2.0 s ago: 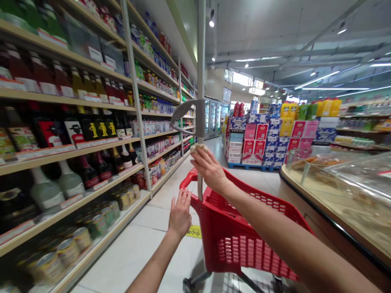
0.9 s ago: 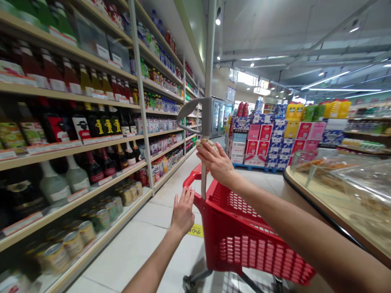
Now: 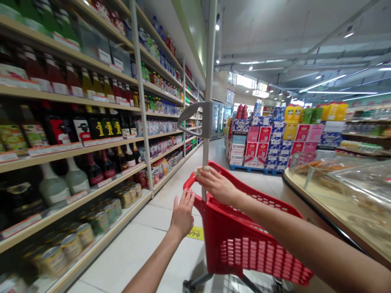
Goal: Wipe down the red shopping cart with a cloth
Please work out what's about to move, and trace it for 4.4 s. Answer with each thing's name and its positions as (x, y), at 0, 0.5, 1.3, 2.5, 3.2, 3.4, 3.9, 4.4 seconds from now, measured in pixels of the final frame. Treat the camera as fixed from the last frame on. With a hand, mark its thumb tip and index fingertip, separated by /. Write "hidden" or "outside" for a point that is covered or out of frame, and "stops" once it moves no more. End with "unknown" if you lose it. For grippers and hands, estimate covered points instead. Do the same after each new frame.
small off-white cloth: (200, 172) (200, 202) (209, 206) (239, 214) (264, 225) (267, 252) (277, 240) (291, 237)
left hand: (187, 216)/(194, 193) (188, 216)/(194, 193) (187, 215)/(195, 193) (215, 224)/(220, 207) (236, 236)/(241, 217) (242, 240)/(248, 221) (253, 249)/(259, 227) (262, 254)/(266, 232)
right hand: (206, 182)/(196, 176) (202, 221)/(195, 214) (209, 232)/(202, 225) (241, 239)/(232, 229) (266, 253)/(258, 239) (267, 259)/(257, 246) (280, 262)/(270, 247) (296, 264)/(285, 249)

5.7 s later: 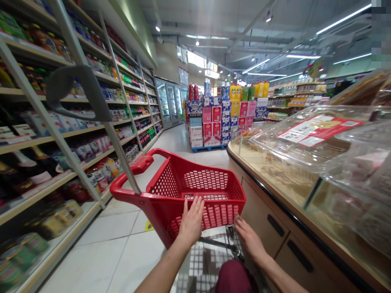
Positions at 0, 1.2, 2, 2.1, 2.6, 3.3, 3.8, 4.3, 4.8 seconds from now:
small off-white cloth: (237, 219) (193, 217) (167, 215) (160, 200) (144, 211) (124, 187) (114, 166) (118, 168) (107, 131)
left hand: (199, 220)/(203, 200) (171, 235)/(175, 214) (146, 238)/(149, 215) (142, 238)/(145, 215) (131, 241)/(135, 216) (115, 222)/(115, 197) (115, 217)/(123, 190) (114, 221)/(124, 191) (113, 222)/(124, 192)
right hand: (239, 224)/(231, 215) (193, 227)/(185, 221) (169, 230)/(160, 225) (164, 226)/(155, 220) (144, 230)/(137, 225) (127, 215)/(117, 211) (122, 177)/(108, 174) (125, 176)/(110, 173) (118, 164)/(106, 159)

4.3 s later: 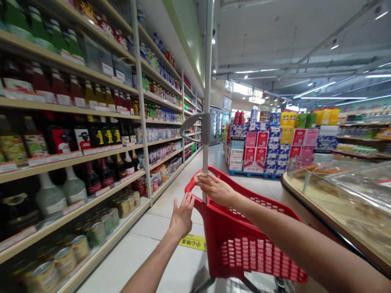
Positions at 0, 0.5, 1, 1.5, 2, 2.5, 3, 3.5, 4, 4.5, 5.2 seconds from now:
small off-white cloth: (201, 177) (202, 149) (202, 172) (234, 211) (268, 226) (280, 228) (284, 231) (318, 244) (285, 231) (279, 229) (265, 228)
left hand: (185, 219)/(193, 196) (184, 220)/(193, 197) (184, 219)/(193, 197) (208, 219)/(212, 202) (216, 226)/(221, 207) (233, 239)/(236, 218) (237, 241)/(239, 220) unknown
right hand: (205, 184)/(196, 179) (204, 174)/(196, 168) (206, 187)/(198, 181) (236, 222)/(226, 210) (263, 235)/(253, 220) (285, 248)/(274, 230) (298, 254)/(285, 234) (307, 255)/(295, 235) (292, 250)/(281, 232) (291, 250)/(278, 232) (278, 248)/(265, 230)

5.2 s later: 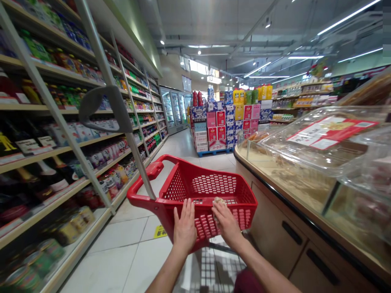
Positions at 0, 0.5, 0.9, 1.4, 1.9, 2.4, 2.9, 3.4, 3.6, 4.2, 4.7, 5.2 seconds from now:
small off-white cloth: (218, 202) (233, 200) (237, 200) (230, 201) (211, 205) (206, 210) (208, 216) (206, 217) (187, 211) (170, 205) (192, 211) (195, 211)
right hand: (228, 215)/(218, 204) (232, 213)/(224, 201) (234, 212)/(227, 201) (229, 214)/(222, 200) (222, 217)/(212, 203) (214, 218)/(207, 201) (232, 220)/(221, 205) (230, 223)/(219, 209) (231, 222)/(220, 210) (235, 221)/(225, 210) (236, 219)/(227, 210) (236, 218)/(227, 210)

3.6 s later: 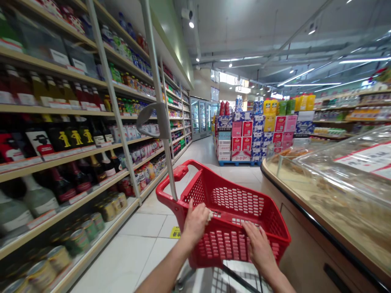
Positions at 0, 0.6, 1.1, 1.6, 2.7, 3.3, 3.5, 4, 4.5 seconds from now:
small off-white cloth: (208, 216) (194, 206) (213, 217) (216, 218) (220, 218) (217, 216) (213, 218) (225, 219) (256, 213)
left hand: (202, 214)/(208, 212) (193, 211)/(199, 204) (200, 214)/(208, 208) (207, 218)/(214, 211) (207, 217)/(214, 211) (215, 222)/(218, 207) (201, 219)/(203, 206) (203, 222)/(206, 208) (205, 223)/(207, 208)
right hand: (254, 241)/(242, 224) (258, 241)/(248, 226) (259, 239)/(249, 226) (260, 238)/(250, 227) (259, 233)/(250, 227) (220, 223)/(216, 209) (215, 222)/(209, 209) (234, 225)/(227, 211) (260, 216)/(258, 203)

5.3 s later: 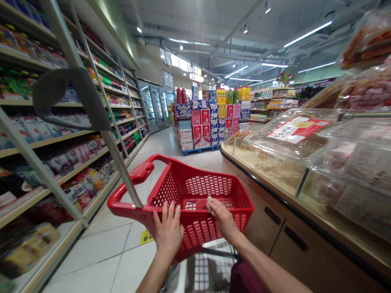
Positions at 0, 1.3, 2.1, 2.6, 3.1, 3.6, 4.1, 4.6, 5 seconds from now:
small off-white cloth: (211, 204) (232, 198) (244, 195) (245, 197) (226, 199) (250, 197) (231, 198) (228, 196) (236, 195)
left hand: (177, 223)/(179, 206) (185, 222)/(187, 202) (189, 225)/(188, 203) (190, 226)/(189, 204) (192, 226)/(190, 205) stops
right hand: (221, 210)/(213, 202) (241, 209)/(232, 199) (247, 209)/(237, 197) (247, 209)/(239, 196) (241, 212)/(230, 200) (250, 205)/(241, 196) (244, 210)/(233, 200) stops

